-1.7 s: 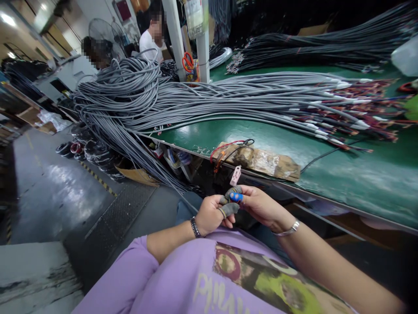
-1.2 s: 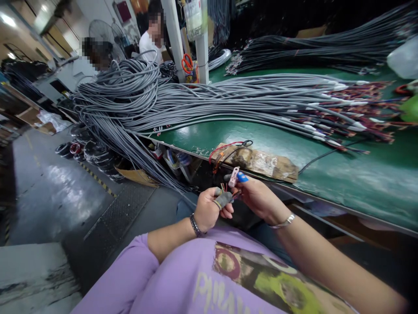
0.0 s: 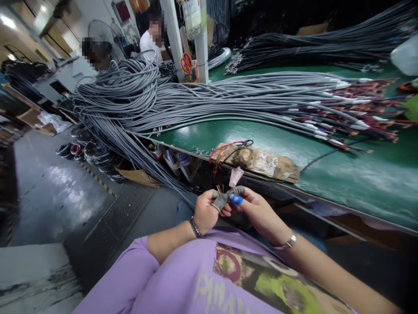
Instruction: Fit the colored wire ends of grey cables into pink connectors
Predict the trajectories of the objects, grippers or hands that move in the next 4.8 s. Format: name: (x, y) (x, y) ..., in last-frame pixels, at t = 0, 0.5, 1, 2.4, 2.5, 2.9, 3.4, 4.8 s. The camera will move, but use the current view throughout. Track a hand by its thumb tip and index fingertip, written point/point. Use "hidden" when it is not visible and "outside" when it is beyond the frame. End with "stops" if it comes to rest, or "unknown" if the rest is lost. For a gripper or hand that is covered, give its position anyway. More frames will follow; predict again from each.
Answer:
right hand: (232, 197)/(232, 199) (228, 195)/(234, 201) (240, 190)/(238, 201) (245, 168)/(230, 179) (246, 171)/(232, 182) (242, 172)/(233, 180) (242, 171)/(235, 182) (234, 195)/(232, 196)

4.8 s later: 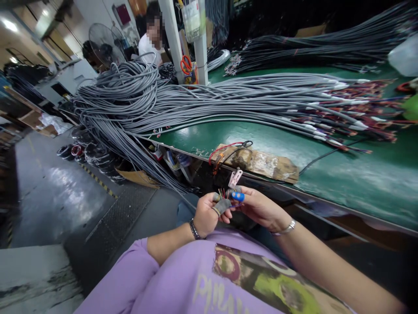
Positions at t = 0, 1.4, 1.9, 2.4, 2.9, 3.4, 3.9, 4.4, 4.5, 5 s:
left hand: (229, 198)/(226, 206) (229, 199)/(225, 205) (232, 201)/(227, 208) (228, 190)/(225, 198) (234, 188)/(231, 195) (227, 194)/(223, 202) (234, 202)/(228, 206) (230, 198)/(225, 204) (233, 201)/(227, 206) (223, 194)/(220, 202)
right hand: (233, 195)/(232, 196) (232, 193)/(233, 196) (228, 195)/(230, 199) (241, 169)/(232, 179) (239, 168)/(233, 179) (233, 202)/(232, 200) (231, 195)/(235, 200) (226, 197)/(231, 202) stops

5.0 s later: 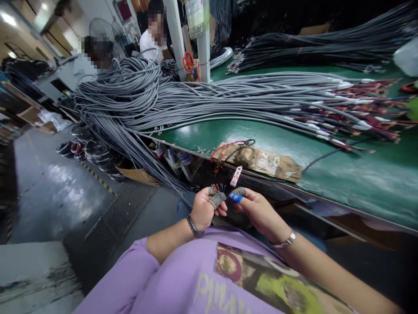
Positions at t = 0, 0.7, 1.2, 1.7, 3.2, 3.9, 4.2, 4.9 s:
grey cable with colored wire ends: (217, 190) (217, 192) (223, 185) (224, 184) (226, 193) (220, 187) (223, 184) (219, 188)
left hand: (225, 193)/(221, 200) (226, 193)/(221, 201) (234, 189)/(227, 195) (233, 188)/(227, 195) (236, 198)/(229, 203) (230, 189)/(226, 196) (233, 185)/(229, 191) (228, 189)/(224, 196)
right hand: (230, 195)/(233, 200) (240, 182)/(244, 191) (242, 171)/(240, 183) (243, 166)/(231, 175) (232, 193)/(233, 196) (237, 176)/(234, 184) (245, 170)/(234, 181) (245, 175)/(237, 184)

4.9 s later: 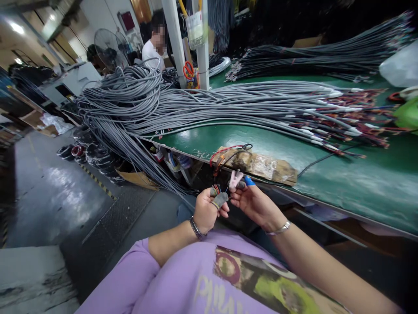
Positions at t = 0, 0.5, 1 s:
left hand: (227, 192)/(223, 199) (231, 200)/(229, 202) (226, 192)/(225, 190)
right hand: (243, 178)/(236, 187) (233, 194)/(237, 200) (235, 173)/(233, 182)

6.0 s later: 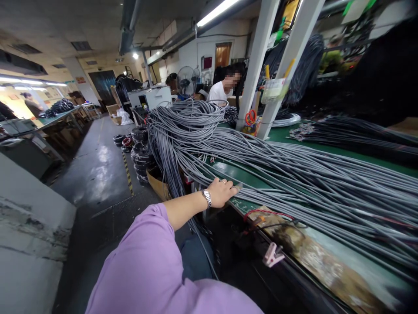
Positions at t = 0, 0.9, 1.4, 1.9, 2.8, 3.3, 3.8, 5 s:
bundle of grey cables: (251, 193) (266, 189) (252, 188) (225, 202) (214, 245) (227, 273) (238, 268) (226, 280)
left hand: (226, 200)/(238, 188) (245, 191)/(249, 188) (246, 196)/(244, 190) (210, 203)/(210, 202) (190, 229)/(195, 224) (219, 306)/(250, 283) outside/(262, 297) (225, 301)/(218, 303)

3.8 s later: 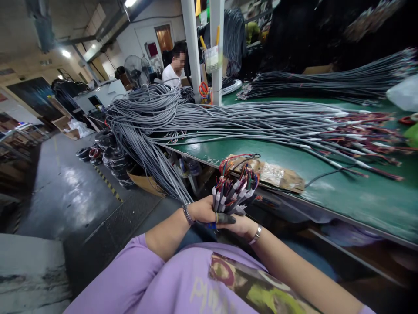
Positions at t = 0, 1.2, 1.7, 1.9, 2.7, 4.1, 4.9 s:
bundle of grey cables: (224, 206) (218, 219) (218, 217) (218, 215) (219, 201) (219, 205) (221, 202)
left hand: (237, 230)/(244, 216) (221, 233)/(219, 239) (222, 224)/(222, 233) (223, 219)/(222, 229) (236, 210)/(225, 216) (237, 219)/(235, 214) (238, 214)/(230, 214)
right hand: (212, 225)/(215, 215) (234, 203)/(239, 215) (247, 201)/(249, 213) (249, 203)/(249, 215) (226, 219)/(229, 224) (237, 207)/(232, 209) (231, 211)/(235, 212)

